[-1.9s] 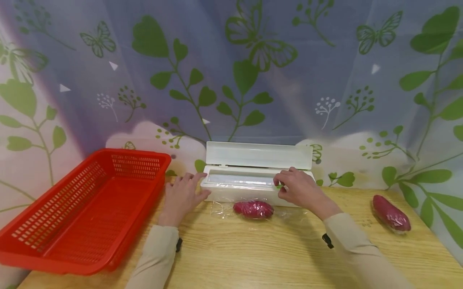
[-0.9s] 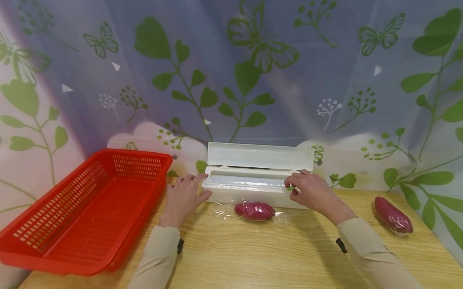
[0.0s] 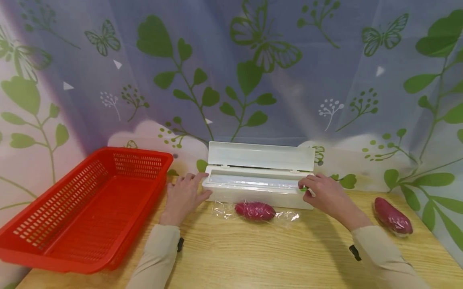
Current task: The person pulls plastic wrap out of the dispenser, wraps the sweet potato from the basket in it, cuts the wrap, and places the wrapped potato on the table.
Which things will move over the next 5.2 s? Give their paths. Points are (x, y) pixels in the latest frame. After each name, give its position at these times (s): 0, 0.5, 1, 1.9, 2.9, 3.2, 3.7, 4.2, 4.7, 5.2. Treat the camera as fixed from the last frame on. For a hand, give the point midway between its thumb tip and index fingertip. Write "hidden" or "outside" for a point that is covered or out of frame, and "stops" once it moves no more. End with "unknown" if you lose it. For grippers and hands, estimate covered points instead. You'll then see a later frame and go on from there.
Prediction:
green slide cutter: (304, 189) (308, 190) (309, 190) (310, 190) (312, 190) stops
left hand: (211, 181) (211, 181) (211, 181) (211, 181) (211, 181) (211, 181) (210, 181) (215, 184) (213, 186) (211, 208)
right hand: (301, 189) (304, 190) (305, 190) (306, 190) (309, 190) (311, 191) (303, 192) (296, 193) (297, 196) (297, 223)

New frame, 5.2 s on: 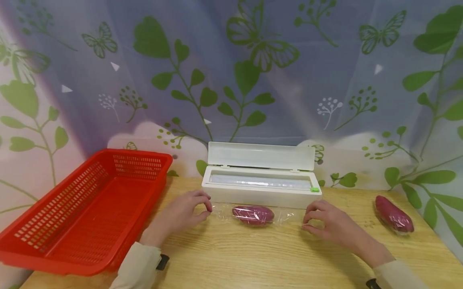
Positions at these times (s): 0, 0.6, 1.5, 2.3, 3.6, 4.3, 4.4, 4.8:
purple sweet potato: (253, 214) (253, 214) (260, 234) (258, 223) (257, 216) (261, 226) stops
sheet of clear plastic wrap: (255, 215) (256, 216) (259, 234) (258, 223) (257, 216) (261, 225) stops
left hand: (211, 209) (235, 210) (246, 221) (244, 219) (243, 205) (249, 213) (249, 217) (249, 217)
right hand: (297, 223) (287, 216) (280, 232) (263, 222) (266, 218) (267, 226) stops

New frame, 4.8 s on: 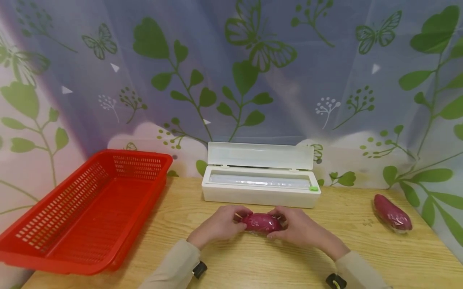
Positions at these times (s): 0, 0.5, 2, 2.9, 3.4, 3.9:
purple sweet potato: (261, 222) (262, 224) (317, 221) (354, 204) stops
sheet of clear plastic wrap: (261, 222) (262, 224) (317, 221) (354, 204) stops
left hand: (249, 216) (250, 219) (225, 188) stops
right hand: (265, 223) (267, 221) (317, 221) (350, 206) (349, 201) (351, 204)

